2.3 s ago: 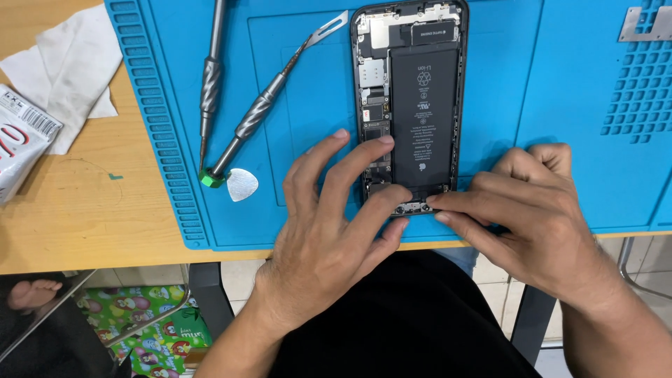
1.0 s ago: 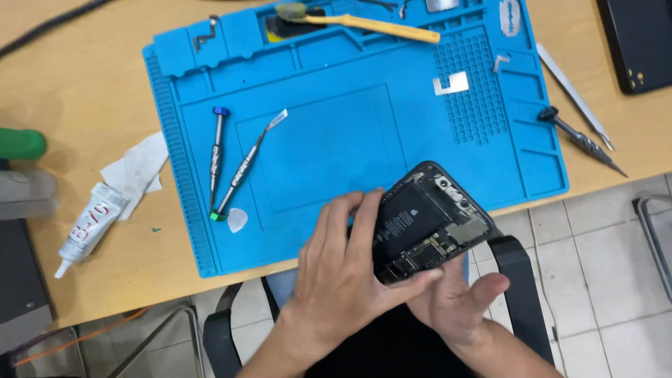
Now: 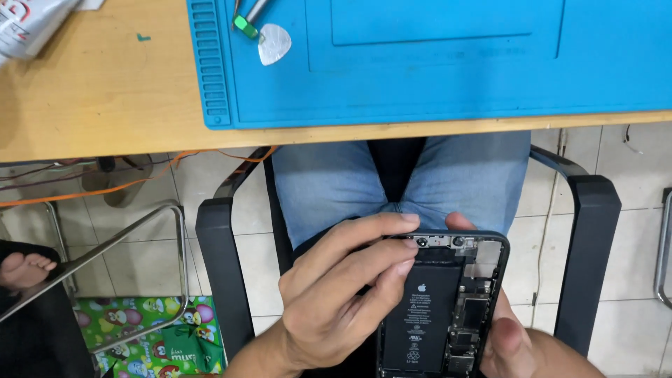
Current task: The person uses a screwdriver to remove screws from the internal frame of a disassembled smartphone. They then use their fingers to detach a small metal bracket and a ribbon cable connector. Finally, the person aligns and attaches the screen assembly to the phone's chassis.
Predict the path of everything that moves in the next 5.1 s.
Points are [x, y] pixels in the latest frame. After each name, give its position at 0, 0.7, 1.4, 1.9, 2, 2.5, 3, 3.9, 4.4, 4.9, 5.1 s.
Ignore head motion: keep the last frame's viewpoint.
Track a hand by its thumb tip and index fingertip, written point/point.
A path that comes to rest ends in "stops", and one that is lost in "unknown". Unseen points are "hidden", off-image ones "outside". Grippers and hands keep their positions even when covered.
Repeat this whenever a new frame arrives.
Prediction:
open smartphone chassis with battery: [441, 310] [438, 328] [427, 324] [424, 321] [424, 321] [424, 320] [429, 326] [437, 348] [440, 360] [443, 360] [445, 362]
left hand: [406, 255]/[409, 245] [415, 302]/[416, 295] [409, 299]/[400, 276] [411, 294]/[403, 273] [411, 294]/[401, 269] [409, 291]/[400, 266] [420, 305]/[406, 281] [445, 375]/[413, 315] [406, 356]/[427, 338] [412, 346]/[432, 340] [421, 345]/[435, 340]
right hand: [516, 313]/[453, 224] [433, 292]/[432, 262] [425, 283]/[423, 273] [421, 285]/[421, 283] [421, 285]/[421, 284] [421, 281]/[420, 280] [426, 276]/[424, 272] [444, 311]/[424, 267] [451, 321]/[446, 284] [454, 330]/[448, 294] [457, 331]/[451, 297]

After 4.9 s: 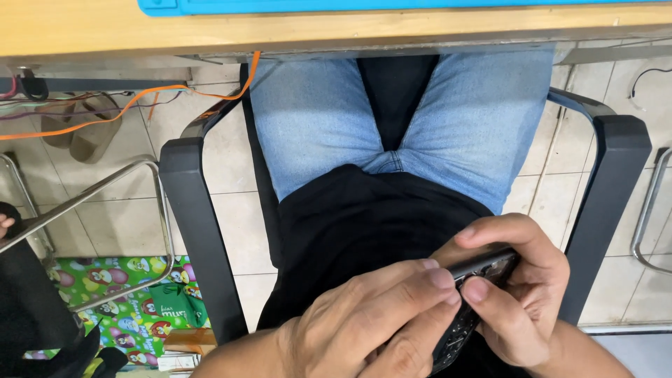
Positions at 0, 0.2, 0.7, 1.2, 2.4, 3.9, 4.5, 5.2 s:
open smartphone chassis with battery: [462, 317] [464, 319] [466, 319] [445, 308] [449, 301] outside outside outside
left hand: [427, 301]/[450, 293] [437, 299]/[453, 294] [433, 301]/[457, 293] [430, 273]/[439, 257] [431, 265]/[427, 229] outside outside outside
right hand: [470, 282]/[464, 240] [473, 283]/[466, 244] [471, 280]/[469, 245] [449, 267]/[447, 229] [437, 249]/[442, 188] outside outside outside

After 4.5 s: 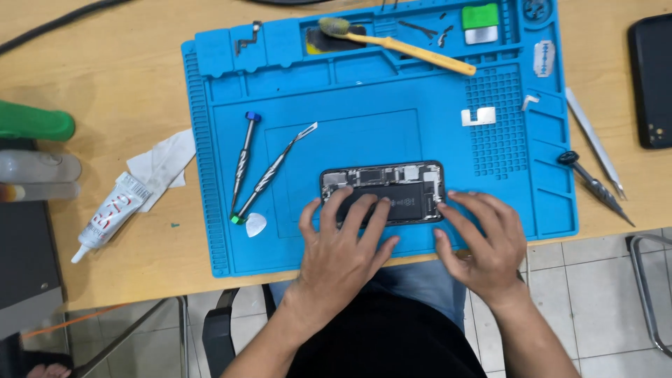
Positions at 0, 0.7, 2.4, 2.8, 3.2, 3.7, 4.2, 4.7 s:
black phone screen assembly: hidden outside outside [606, 98] [394, 159] [378, 161] [375, 170] [376, 173]
left hand: [399, 234]/[385, 205] [293, 228]/[275, 211] [252, 219]/[225, 202] [259, 220]/[240, 185] [324, 184]/[330, 130] [331, 166]/[340, 132] [335, 168]/[343, 161] [340, 175]/[356, 175]
right hand: [440, 224]/[440, 208] [514, 220]/[520, 202] outside [560, 154]/[623, 103] [440, 169]/[441, 174] [420, 176]/[420, 167] [410, 201]/[408, 193] [389, 188]/[389, 185]

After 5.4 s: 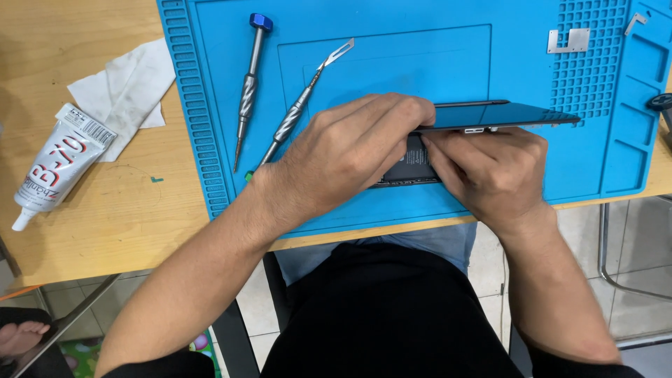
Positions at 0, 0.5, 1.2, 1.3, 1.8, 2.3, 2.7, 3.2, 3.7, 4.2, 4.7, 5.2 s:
black phone screen assembly: [470, 118] [478, 119] [480, 109] [481, 106] [477, 108] [477, 106] [474, 108] [472, 108] [472, 108] [475, 107] [468, 105] [471, 103]
left hand: [386, 115]/[424, 121] [395, 117]/[432, 123] [406, 113]/[431, 116] [409, 111]/[431, 112] [405, 111]/[426, 115] [406, 113]/[427, 114] [400, 115]/[428, 115] [394, 115]/[424, 117] [392, 114]/[424, 116] [401, 120]/[423, 110] [398, 114]/[421, 112] [396, 113]/[420, 111]
right hand: [430, 132]/[437, 148] [446, 146]/[432, 134] [423, 129]/[433, 143] [425, 128]/[435, 142] [420, 128]/[442, 150] [414, 131]/[429, 137] [438, 139]/[433, 136] [455, 140]/[431, 132] [476, 133]/[428, 131] [468, 135]/[427, 132] [463, 144]/[431, 135] [459, 148]/[450, 128]

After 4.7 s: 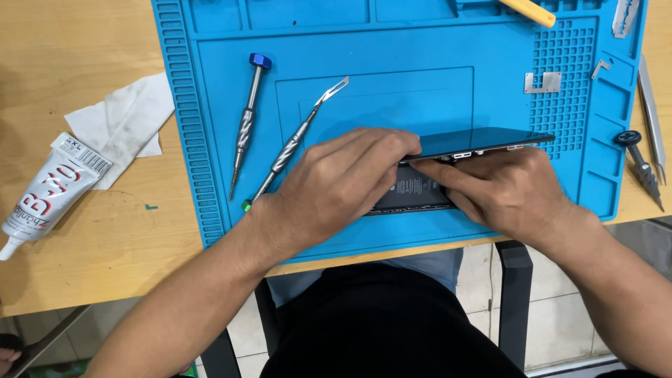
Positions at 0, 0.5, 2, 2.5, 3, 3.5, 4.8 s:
black phone screen assembly: [456, 144] [458, 142] [458, 141] [456, 138] [461, 138] [464, 138] [442, 147]
left hand: [390, 148]/[412, 149] [389, 148]/[412, 148] [394, 145]/[419, 144] [391, 141]/[416, 140] [395, 142]/[422, 142] [395, 144]/[423, 143] [398, 187]/[417, 158]
right hand: [451, 173]/[421, 164] [447, 177]/[439, 158] [422, 171]/[429, 154] [427, 175]/[426, 157] [441, 175]/[433, 158] [435, 173]/[428, 160] [509, 140]/[508, 138]

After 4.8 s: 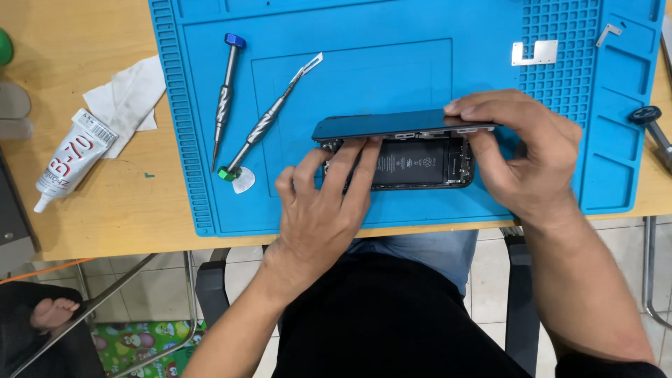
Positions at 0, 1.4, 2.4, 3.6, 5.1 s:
left hand: [357, 165]/[374, 137] [368, 167]/[378, 147] [374, 169]/[376, 147] [371, 165]/[384, 140] [357, 119]/[371, 109]
right hand: [474, 118]/[468, 115] [474, 118]/[464, 119] [475, 118]/[463, 119] [475, 118]/[464, 116] [445, 145]/[425, 136]

